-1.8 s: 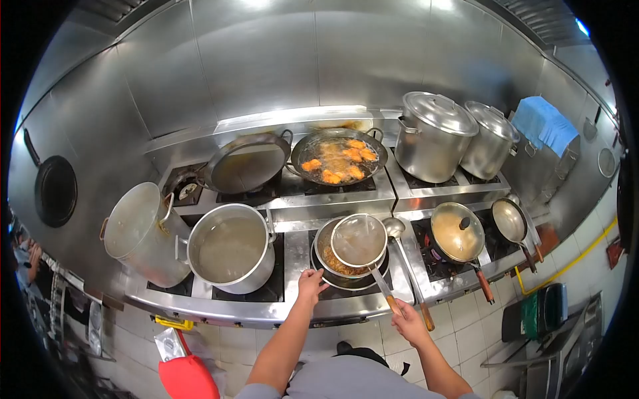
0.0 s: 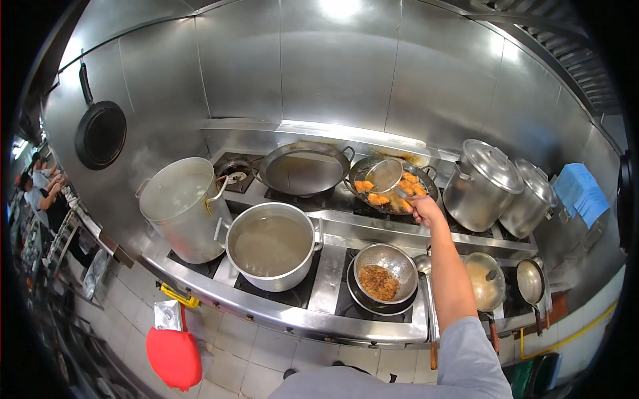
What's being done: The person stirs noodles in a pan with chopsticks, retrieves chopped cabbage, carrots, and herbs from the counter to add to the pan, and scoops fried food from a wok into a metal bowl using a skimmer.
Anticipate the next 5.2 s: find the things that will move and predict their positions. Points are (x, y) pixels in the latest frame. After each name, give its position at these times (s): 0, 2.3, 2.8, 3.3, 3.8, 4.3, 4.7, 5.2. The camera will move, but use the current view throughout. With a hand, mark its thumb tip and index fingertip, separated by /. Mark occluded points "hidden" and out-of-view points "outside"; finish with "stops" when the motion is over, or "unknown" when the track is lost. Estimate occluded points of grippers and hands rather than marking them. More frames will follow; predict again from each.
mesh skimmer with wooden handle: (385, 177) hidden (400, 185) (393, 191) (389, 177) (404, 175) (385, 178) (426, 184)

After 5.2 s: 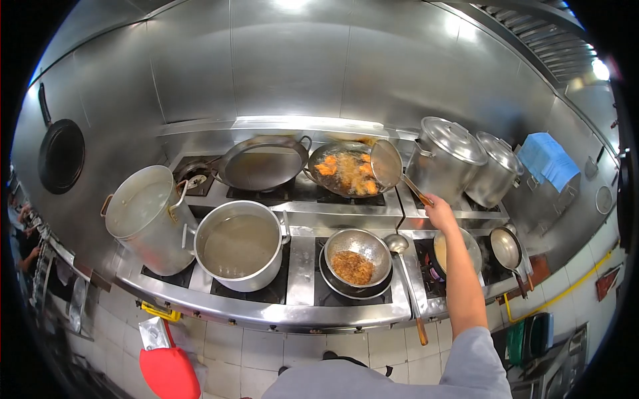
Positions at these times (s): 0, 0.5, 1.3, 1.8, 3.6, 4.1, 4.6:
mesh skimmer with wooden handle: (386, 165) (378, 170) (369, 161) (354, 172) hidden hidden (385, 165)
right hand: (427, 206)/(426, 194) (418, 204)/(416, 193) (415, 201)/(413, 190) (391, 211)/(390, 200) unknown

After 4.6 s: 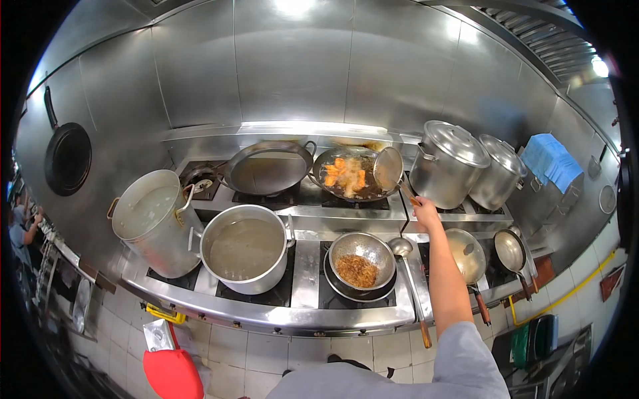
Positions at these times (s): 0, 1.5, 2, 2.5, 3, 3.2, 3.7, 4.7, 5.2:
mesh skimmer with wooden handle: (388, 170) hidden (384, 180) (386, 173) (388, 170) (387, 169) (381, 168) (353, 164) (371, 152)

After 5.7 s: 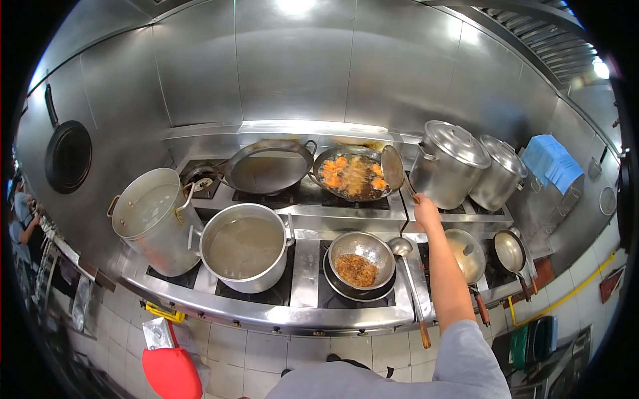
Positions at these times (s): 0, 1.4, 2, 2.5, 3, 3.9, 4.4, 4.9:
mesh skimmer with wooden handle: (392, 168) (361, 171) (370, 163) (394, 165) (388, 164) (386, 166) (395, 155) (379, 159)

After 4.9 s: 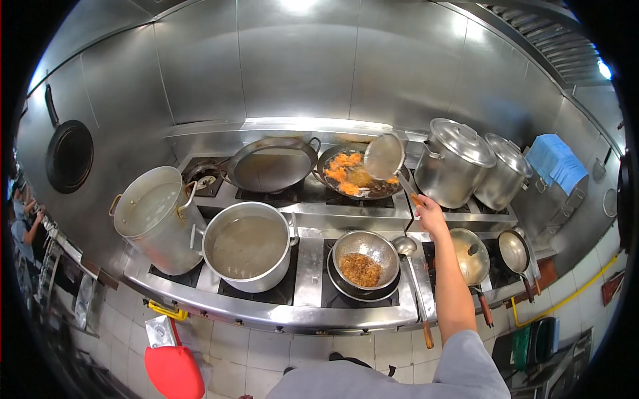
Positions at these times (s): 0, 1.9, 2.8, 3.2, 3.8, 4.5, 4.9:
mesh skimmer with wooden handle: (384, 158) (386, 156) (359, 174) (367, 175) (372, 162) (364, 156) (392, 185)
right hand: (420, 206)/(421, 196) (421, 208)/(422, 195) (401, 190)/(391, 185) (417, 187)/(403, 182) (426, 206)/(425, 192) (399, 214)/(400, 204) (399, 268)/(398, 262)

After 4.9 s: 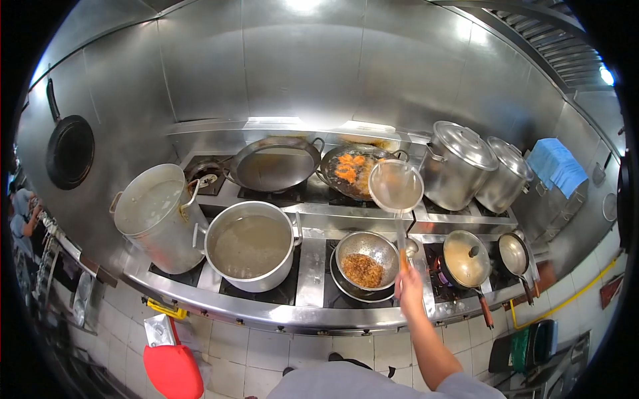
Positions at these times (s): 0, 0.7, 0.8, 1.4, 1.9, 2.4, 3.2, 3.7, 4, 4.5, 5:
mesh skimmer with wooden handle: (395, 187) (375, 254) (376, 252) (373, 243) stops
glass pan lid with black knob: (466, 257) (466, 257) (466, 257) (466, 257) (496, 245) (519, 251) hidden hidden hidden hidden (576, 334)
left hand: (255, 398)/(255, 397) (246, 365)/(246, 365) (251, 368)/(251, 368) (275, 396)/(275, 395) outside outside unknown
right hand: (403, 269)/(402, 263) (381, 333)/(378, 323) (385, 335)/(380, 327) (479, 270)/(485, 255) (495, 238)/(495, 236) (515, 246)/(517, 244) (465, 324)/(456, 320) outside outside outside outside

